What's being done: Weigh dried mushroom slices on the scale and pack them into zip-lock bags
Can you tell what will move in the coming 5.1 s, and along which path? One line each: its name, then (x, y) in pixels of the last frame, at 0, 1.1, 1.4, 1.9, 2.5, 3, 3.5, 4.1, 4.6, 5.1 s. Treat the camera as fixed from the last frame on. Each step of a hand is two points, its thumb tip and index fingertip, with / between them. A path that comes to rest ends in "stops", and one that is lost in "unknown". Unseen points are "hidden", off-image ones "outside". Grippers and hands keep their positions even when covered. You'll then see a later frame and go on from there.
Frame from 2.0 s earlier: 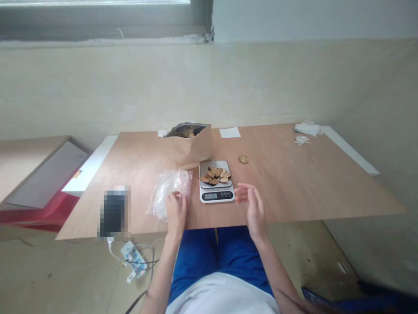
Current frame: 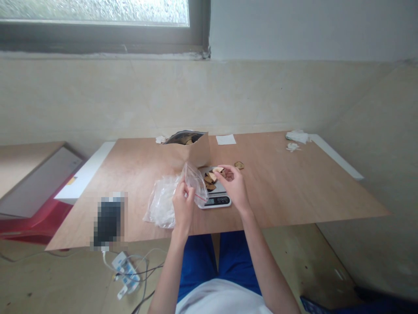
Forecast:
clear zip-lock bag with red seal: (195, 185) (191, 186) (194, 187) (194, 188) (198, 189) (198, 193) (202, 197) (203, 198) (202, 202) (206, 194)
handful of pale mushroom slices: (221, 172) (188, 187) (191, 188) (193, 190) hidden hidden hidden hidden hidden hidden
handful of brown mushroom slices: (210, 182) (208, 178) (209, 179) (210, 179) (198, 182) (200, 186) hidden hidden hidden hidden
left hand: (190, 187)/(192, 193) (184, 191)/(182, 179) (187, 191)/(185, 178) (186, 193)/(184, 179) (196, 196)/(192, 181) (200, 202)/(199, 186) (200, 204)/(196, 186) (203, 206)/(203, 189) (198, 206)/(196, 190) unknown
right hand: (215, 172)/(217, 168) (214, 174)/(213, 171) (201, 177)/(201, 173) (211, 183)/(208, 178) (199, 181)/(202, 181) (195, 181)/(196, 184) (198, 185)/(194, 185) (200, 186)/(200, 183) (200, 186)/(196, 187) (209, 197)/(212, 187)

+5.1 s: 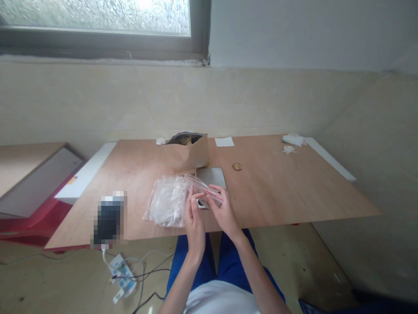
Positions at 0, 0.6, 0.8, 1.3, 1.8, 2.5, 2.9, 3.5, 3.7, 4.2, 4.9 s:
clear zip-lock bag with red seal: (205, 193) (208, 198) (211, 201) (211, 202) (211, 200) (212, 201) (212, 202) (211, 203) (211, 204) (214, 206) (213, 207)
right hand: (208, 195)/(210, 186) (227, 188)/(216, 190) (232, 189)/(221, 192) (239, 187)/(229, 191) (240, 187)/(232, 193) (233, 190)/(228, 195) (232, 190)/(228, 193) (225, 193)/(222, 194) (225, 194)/(223, 194) (225, 196)/(222, 198) (224, 196)/(222, 198)

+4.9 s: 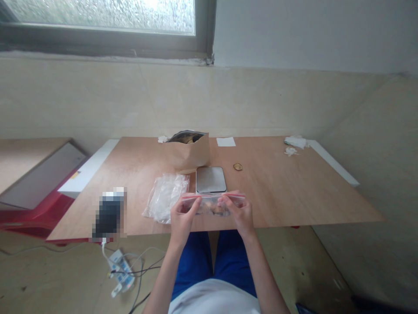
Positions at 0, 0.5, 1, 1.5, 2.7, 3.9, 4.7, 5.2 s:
clear zip-lock bag with red seal: (212, 206) (211, 207) (210, 207) (208, 207) (227, 203) (266, 177) stops
brown paper pouch: (187, 150) (187, 150) (187, 150) (187, 150) (187, 150) (191, 151) (196, 167) (195, 167)
round dried mushroom slice: (238, 167) (238, 167) (238, 167) (238, 167) (238, 167) hidden (228, 169) (213, 185)
left hand: (199, 199)/(199, 197) (204, 201)/(207, 203) (204, 199)/(206, 199) (207, 201)/(207, 200) (188, 191)/(202, 197) (177, 136)/(177, 137) (183, 175)/(184, 168) (183, 174)/(183, 167)
right hand: (223, 196)/(221, 197) (217, 200)/(217, 199) (215, 197)/(214, 199) (210, 199)/(209, 200) (254, 183)/(247, 199) (235, 172)/(232, 163) (232, 173)/(225, 167) (212, 186)/(207, 184)

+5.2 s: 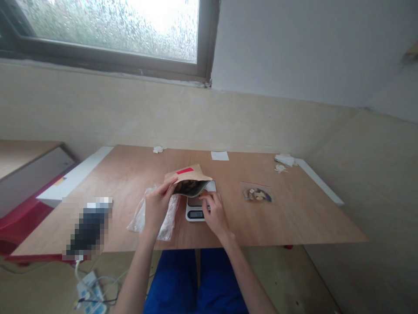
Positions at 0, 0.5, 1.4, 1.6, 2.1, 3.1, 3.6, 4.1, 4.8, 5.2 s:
left hand: (175, 185)/(177, 178) (176, 195)/(180, 186) (174, 191)/(177, 183) (176, 191)/(177, 182) (175, 189)/(178, 181) (173, 188)/(175, 180) (175, 191)/(179, 183) (176, 190)/(179, 182) (177, 187)/(180, 180) (177, 187)/(181, 181)

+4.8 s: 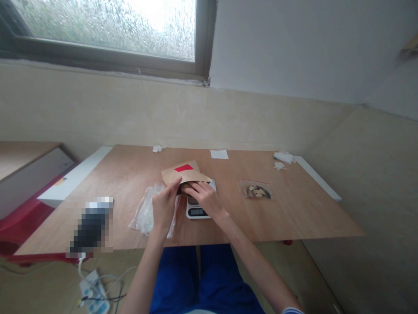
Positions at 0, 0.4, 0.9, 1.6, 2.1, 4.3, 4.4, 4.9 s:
dark dried mushroom slices: hidden (187, 187) (190, 190) (217, 190) (209, 187) hidden hidden hidden
left hand: (177, 186)/(180, 179) (178, 186)/(181, 180) (177, 185)/(180, 179) (173, 179)/(174, 173) (173, 181)/(174, 175) (177, 184)/(179, 178) (176, 184)/(179, 178) (172, 180)/(173, 174)
right hand: (190, 193)/(181, 189) (194, 193)/(185, 189) (198, 193)/(193, 192) (218, 186)/(221, 182) (207, 189)/(206, 186) (187, 185)/(175, 180) (189, 187)/(177, 183) (198, 192)/(193, 191)

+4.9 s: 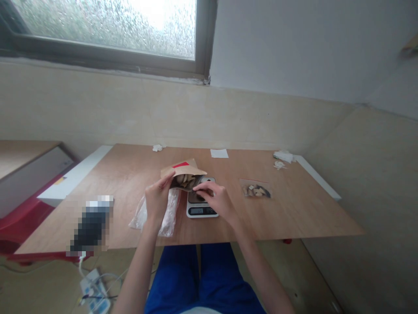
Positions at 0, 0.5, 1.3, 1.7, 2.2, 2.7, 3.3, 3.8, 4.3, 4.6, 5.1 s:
brown paper pouch: (183, 174) (184, 175) (184, 173) (182, 167) (185, 176) (185, 176) (185, 175) (187, 172) (177, 159) (176, 154) (176, 154)
pale dried mushroom piece: hidden hidden hidden hidden hidden hidden hidden (225, 187) (233, 199) (230, 201) (224, 206)
left hand: (172, 179)/(173, 173) (172, 180)/(174, 175) (173, 177)/(174, 171) (171, 159)/(173, 155) (179, 187)/(182, 182) (180, 187)/(184, 182) (180, 182)/(183, 178) (176, 172)/(179, 168) (154, 147)/(148, 141) (160, 172)/(152, 168) (191, 199)/(195, 194)
right hand: (198, 191)/(193, 190) (195, 194)/(189, 195) (211, 195)/(203, 196) (222, 201)/(214, 201) (191, 194)/(183, 189) (188, 185)/(182, 177) (191, 189)/(186, 184) (223, 193)/(229, 188) (231, 200)/(230, 193) (229, 201)/(227, 199) (225, 202)/(223, 204)

